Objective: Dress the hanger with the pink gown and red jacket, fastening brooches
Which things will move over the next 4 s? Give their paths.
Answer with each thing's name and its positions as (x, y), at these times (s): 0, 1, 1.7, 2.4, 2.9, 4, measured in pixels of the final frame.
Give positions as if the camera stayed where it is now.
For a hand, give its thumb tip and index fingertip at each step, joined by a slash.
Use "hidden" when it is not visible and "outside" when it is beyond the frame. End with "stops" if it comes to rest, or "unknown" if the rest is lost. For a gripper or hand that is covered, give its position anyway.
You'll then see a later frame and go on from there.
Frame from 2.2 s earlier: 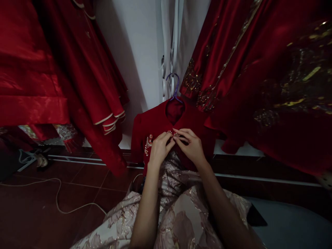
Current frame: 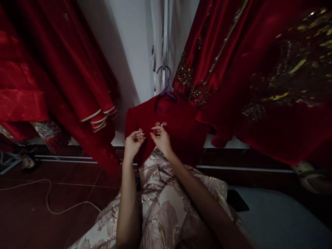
left hand: (145, 139)/(143, 133) (146, 138)/(144, 133) (142, 136)/(143, 132) (133, 143)/(133, 140) (141, 153)/(139, 149) (153, 154)/(150, 143)
right hand: (151, 135)/(152, 129) (148, 134)/(147, 129) (147, 135)/(145, 132) (162, 140)/(161, 140) (164, 155)/(163, 151) (153, 150)/(154, 149)

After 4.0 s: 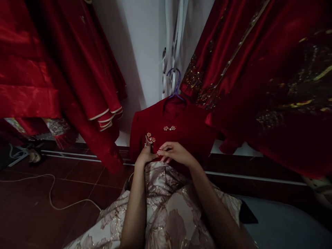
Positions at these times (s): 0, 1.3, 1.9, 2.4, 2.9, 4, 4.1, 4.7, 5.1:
left hand: (158, 157)/(155, 146) (156, 154)/(153, 152) (153, 154)/(152, 151) (146, 157)/(149, 152) (148, 156)/(150, 153) (153, 156)/(151, 153) (154, 156)/(151, 153) (154, 153)/(152, 151) (153, 149)/(152, 148)
right hand: (160, 153)/(161, 152) (155, 149)/(154, 147) (155, 150)/(154, 147) (162, 145)/(163, 144) (163, 149)/(161, 148) (156, 153)/(155, 151) stops

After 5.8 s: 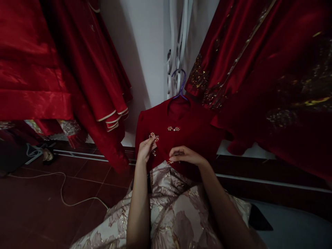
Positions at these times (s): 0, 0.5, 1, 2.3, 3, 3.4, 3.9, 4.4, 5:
red jacket with jeweled clasps: (176, 133) (178, 134) (184, 136) (183, 136) (186, 116) (187, 114) (144, 172) stops
pink floral brocade gown: (174, 207) (174, 207) (174, 207) (174, 207) (174, 207) (174, 207) (182, 198) (180, 196) (179, 200)
left hand: (155, 138)/(157, 137) (164, 137)/(162, 142) (178, 132)/(176, 130) (175, 130)/(177, 128) (158, 122)/(158, 110) (144, 117)/(147, 110) (138, 138)/(142, 134) (144, 113)/(144, 117) (186, 138)/(182, 139)
right hand: (172, 160)/(171, 160) (178, 167)/(175, 165) (190, 171)/(186, 170) (180, 114)/(178, 106) (184, 124)/(200, 114) (202, 119)/(210, 116) (216, 117)/(216, 120) (222, 116)/(220, 114) (218, 142)/(215, 142)

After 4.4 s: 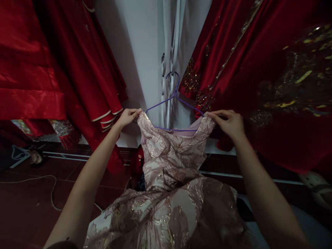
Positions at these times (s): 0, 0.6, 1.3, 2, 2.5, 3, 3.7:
red jacket with jeweled clasps: (138, 160) (138, 160) (138, 160) (138, 160) (138, 160) (138, 160) (137, 167)
pink floral brocade gown: (171, 190) (170, 194) (170, 197) (172, 193) (170, 192) stops
left hand: (138, 113)/(139, 117) (179, 137)/(175, 138) (182, 148)/(181, 144) (164, 129)/(163, 129) (134, 127)/(134, 127) (141, 118)/(142, 118) (143, 158)/(144, 152)
right hand: (211, 116)/(210, 115) (207, 140)/(205, 141) (234, 130)/(234, 130) (206, 110)/(207, 111) (206, 109)/(207, 111) (204, 110)/(206, 112) (203, 111)/(204, 113)

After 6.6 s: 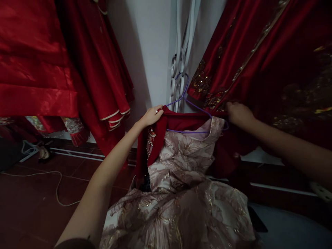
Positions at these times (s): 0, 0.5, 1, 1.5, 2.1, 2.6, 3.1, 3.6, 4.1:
red jacket with jeweled clasps: (161, 130) (174, 123) (182, 123) (183, 123) (182, 125) (181, 126) (181, 125) stops
left hand: (163, 111)/(162, 114) (164, 112)/(163, 115) (165, 113)/(165, 116) (165, 115)/(163, 114) (174, 131)/(171, 129) (174, 136)/(170, 134) (174, 136)/(174, 133) (179, 137)/(178, 135) (177, 138)/(179, 135)

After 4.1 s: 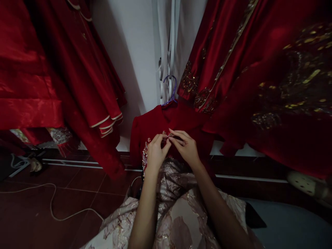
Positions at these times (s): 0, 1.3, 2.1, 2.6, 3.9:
red jacket with jeweled clasps: (170, 127) (170, 130) (172, 130) (170, 133) (170, 134)
left hand: (169, 141)/(170, 138) (153, 151)/(155, 145) (170, 158)/(166, 144) (162, 156)/(165, 153) (149, 145)/(152, 141)
right hand: (172, 139)/(170, 131) (179, 155)/(178, 135) (197, 139)/(195, 137) (169, 153)/(163, 146) (156, 143)/(152, 138)

